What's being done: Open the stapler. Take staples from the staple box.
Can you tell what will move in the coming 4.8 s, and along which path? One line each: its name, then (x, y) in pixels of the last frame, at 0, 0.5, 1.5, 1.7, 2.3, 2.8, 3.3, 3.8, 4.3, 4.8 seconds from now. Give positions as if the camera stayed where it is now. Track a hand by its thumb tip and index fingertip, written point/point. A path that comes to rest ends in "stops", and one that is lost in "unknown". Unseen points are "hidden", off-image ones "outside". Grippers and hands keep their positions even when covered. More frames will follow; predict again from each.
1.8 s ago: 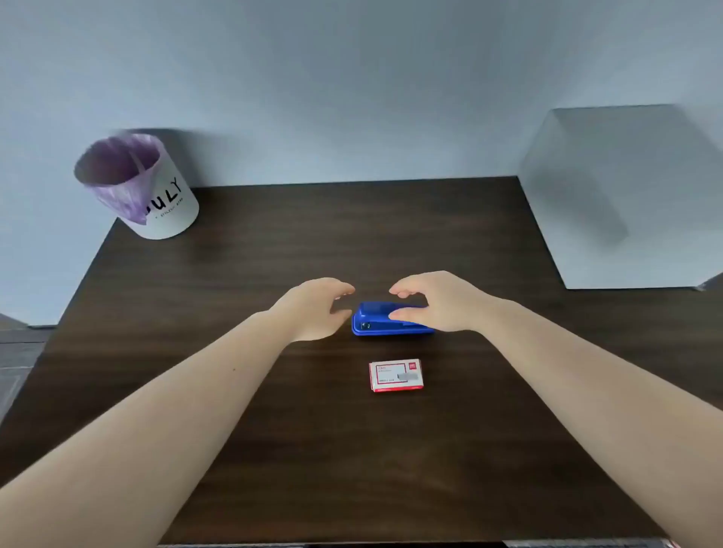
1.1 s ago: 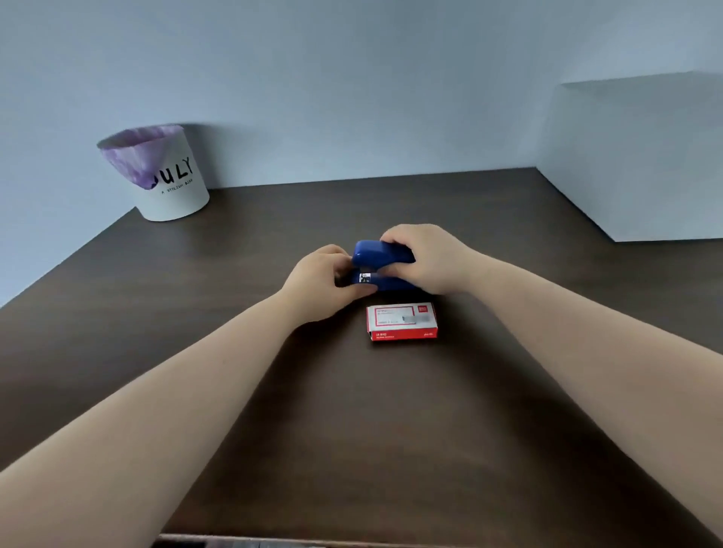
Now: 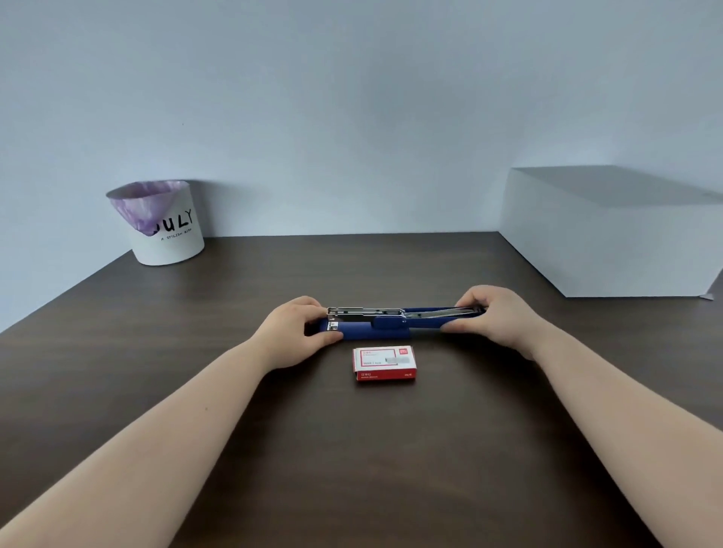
red and white staple box: (384, 363) (384, 363) (386, 330) (381, 331) (379, 329) (380, 307) (383, 329) (368, 313) (371, 316) (377, 329)
silver strip of staples: hidden hidden hidden hidden hidden hidden hidden (443, 289) (432, 335) (434, 342)
left hand: (340, 333)/(331, 325) (404, 384)/(392, 338) (398, 348)/(392, 313) (393, 350)/(389, 314) (389, 349)/(386, 308) (379, 319)/(377, 285) (382, 341)/(383, 308) (365, 327)/(362, 297) (371, 333)/(364, 301) (374, 340)/(370, 312)
right hand: (440, 328)/(455, 317) (413, 307)/(412, 309) (414, 320)/(402, 317) (408, 332)/(404, 320) (416, 325)/(418, 323) (421, 313)/(417, 306) (407, 343)/(405, 336) (437, 300)/(441, 282) (415, 317)/(408, 320) (411, 326)/(405, 326)

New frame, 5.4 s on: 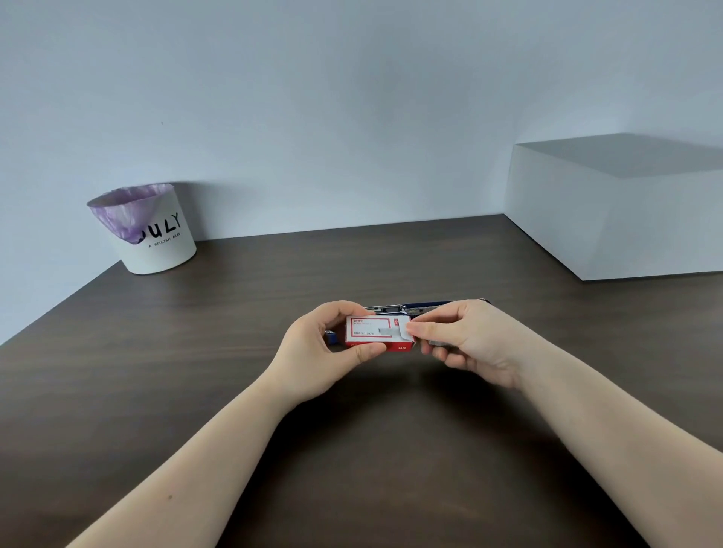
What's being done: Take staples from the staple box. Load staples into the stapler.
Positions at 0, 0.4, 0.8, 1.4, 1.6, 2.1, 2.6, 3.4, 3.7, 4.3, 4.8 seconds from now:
blue stapler: (400, 308) (400, 308) (400, 308) (400, 308) (400, 308) (400, 308) (400, 308) (400, 308) (307, 308) (307, 311) (302, 312)
red and white staple box: (378, 332) (379, 330) (380, 333) (382, 360) (385, 368) stops
silver strip of staples: (441, 345) (453, 346) (447, 344) (443, 331) (435, 318) (400, 280) (383, 274) (370, 301) (369, 299) (369, 303) (345, 311)
left hand: (378, 348)/(368, 315) (377, 346)/(368, 314) (380, 350)/(369, 317) (387, 382)/(380, 344) (391, 390)/(380, 344) (317, 290)/(322, 311) (310, 286)/(315, 301) (317, 304)/(322, 306) (316, 311)/(327, 304) (320, 323)/(332, 311) (319, 326)/(331, 312)
right hand: (404, 331)/(400, 334) (410, 337)/(401, 344) (408, 336)/(414, 342) (420, 318)/(415, 329) (431, 328)/(417, 316) (385, 287)/(382, 279) (369, 286)/(369, 291) (348, 308)/(345, 309) (350, 307)/(345, 311) (351, 310)/(346, 316) (347, 316)/(342, 300)

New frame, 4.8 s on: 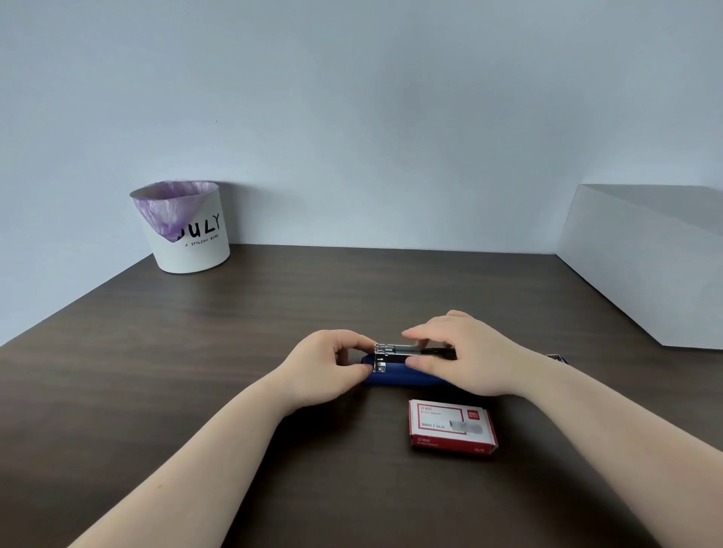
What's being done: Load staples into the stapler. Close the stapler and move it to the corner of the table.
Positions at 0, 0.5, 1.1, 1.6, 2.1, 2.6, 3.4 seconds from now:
blue stapler: (404, 371) (412, 370) (443, 366) (446, 365) (407, 362) (417, 359) (540, 273)
left hand: (371, 362)/(384, 348) (369, 363)/(384, 348) (382, 376)/(383, 351) (381, 379)/(377, 354) (379, 379)/(379, 356) (357, 356)/(369, 340) (467, 282)/(459, 289)
right hand: (405, 356)/(396, 335) (419, 358)/(411, 361) (478, 381)/(470, 345) (486, 329)/(478, 298) (399, 361)/(386, 328) (416, 359)/(413, 337) (542, 268)/(560, 270)

